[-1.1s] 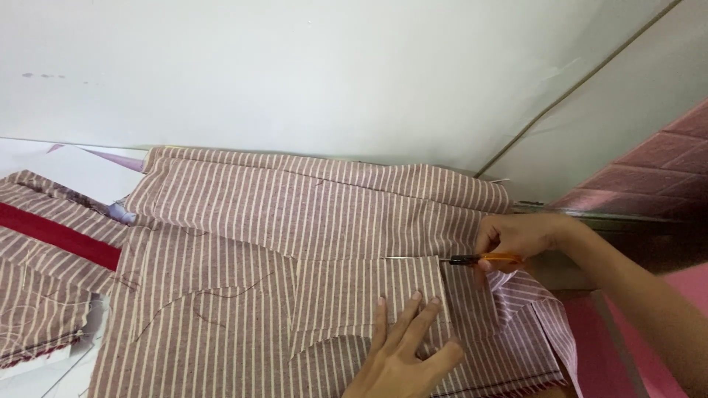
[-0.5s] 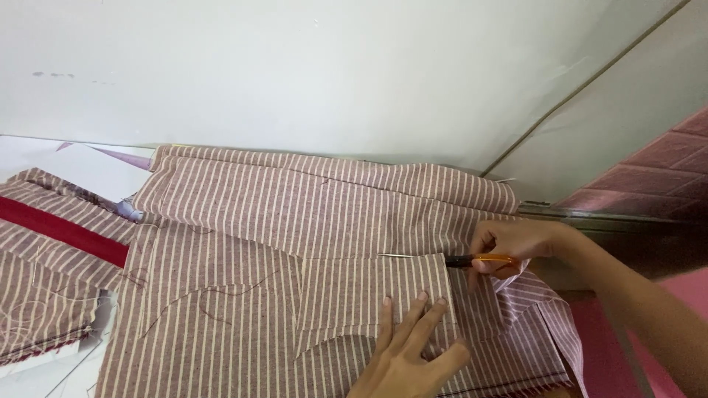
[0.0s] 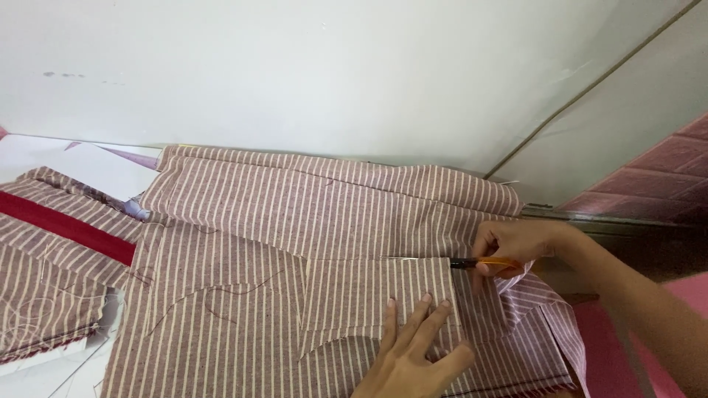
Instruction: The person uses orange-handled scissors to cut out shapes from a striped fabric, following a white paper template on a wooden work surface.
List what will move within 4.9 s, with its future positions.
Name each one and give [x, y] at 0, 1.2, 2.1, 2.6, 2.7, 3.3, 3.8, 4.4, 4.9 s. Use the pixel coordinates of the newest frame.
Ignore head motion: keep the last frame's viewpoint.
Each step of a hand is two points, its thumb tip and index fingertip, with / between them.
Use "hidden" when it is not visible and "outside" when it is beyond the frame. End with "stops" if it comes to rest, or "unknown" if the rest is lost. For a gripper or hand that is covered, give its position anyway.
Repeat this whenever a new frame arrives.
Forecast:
orange-handled scissors: [458, 262] [439, 259] [423, 261] [416, 261] [415, 260] [397, 259] [389, 259] [382, 261] [381, 254]
small striped fabric cutout: [382, 300] [382, 300] [382, 300] [382, 300] [382, 300] [382, 300] [382, 300] [382, 300] [378, 317]
right hand: [477, 272]/[480, 293] [456, 268]/[486, 272] [443, 273]/[471, 273] [433, 275]/[456, 276] [433, 274]/[452, 277] [416, 270]/[444, 264] [408, 268]/[434, 265] [399, 272]/[429, 266] [401, 263]/[404, 281]

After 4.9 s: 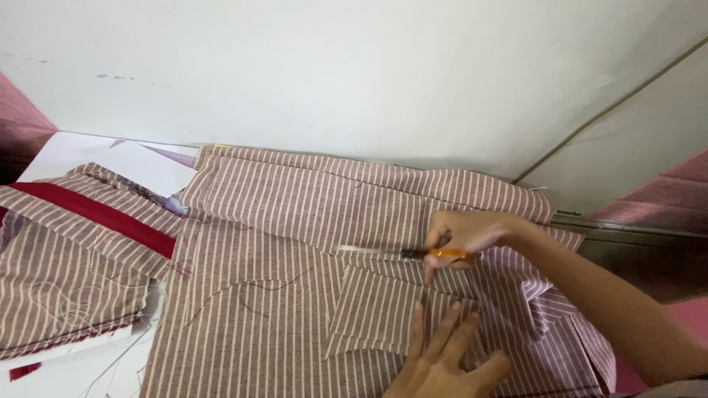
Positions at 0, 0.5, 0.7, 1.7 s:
orange-handled scissors: [409, 254] [599, 283] [603, 346] [654, 354]
left hand: outside/[504, 369] [384, 303]/[389, 287] [391, 300]/[388, 264] [374, 288]/[367, 287]
right hand: [430, 264]/[431, 282] [666, 348]/[551, 332] outside/[550, 380] outside/[569, 384]

